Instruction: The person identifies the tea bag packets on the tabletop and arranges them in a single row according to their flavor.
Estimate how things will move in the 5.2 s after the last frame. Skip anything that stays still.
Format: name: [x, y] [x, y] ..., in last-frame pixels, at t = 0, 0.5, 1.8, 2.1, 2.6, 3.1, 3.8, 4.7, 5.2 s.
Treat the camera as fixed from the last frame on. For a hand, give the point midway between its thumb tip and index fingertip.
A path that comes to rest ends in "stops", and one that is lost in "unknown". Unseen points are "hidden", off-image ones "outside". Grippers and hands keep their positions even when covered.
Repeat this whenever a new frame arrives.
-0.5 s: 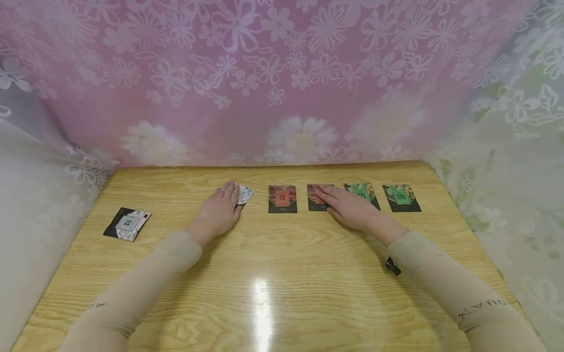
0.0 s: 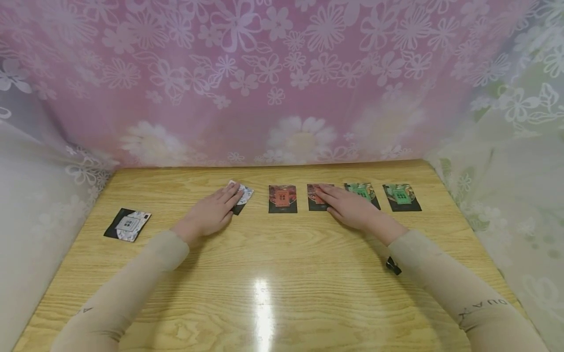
white and black tea bag packet: [127, 225] [127, 225] [127, 225] [127, 225] [129, 224] [131, 224] [148, 212] [183, 193] [195, 192]
left hand: [245, 200] [249, 200] [251, 202] [224, 205] [167, 210] [144, 220] [162, 208] [195, 191] [204, 187]

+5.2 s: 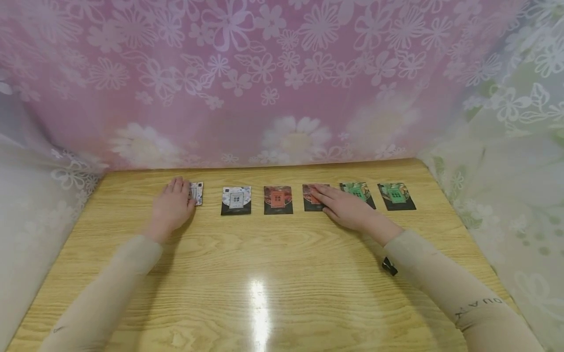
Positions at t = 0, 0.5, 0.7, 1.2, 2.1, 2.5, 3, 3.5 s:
left hand: [198, 189] [194, 194] [197, 197] [202, 197] [206, 202] stops

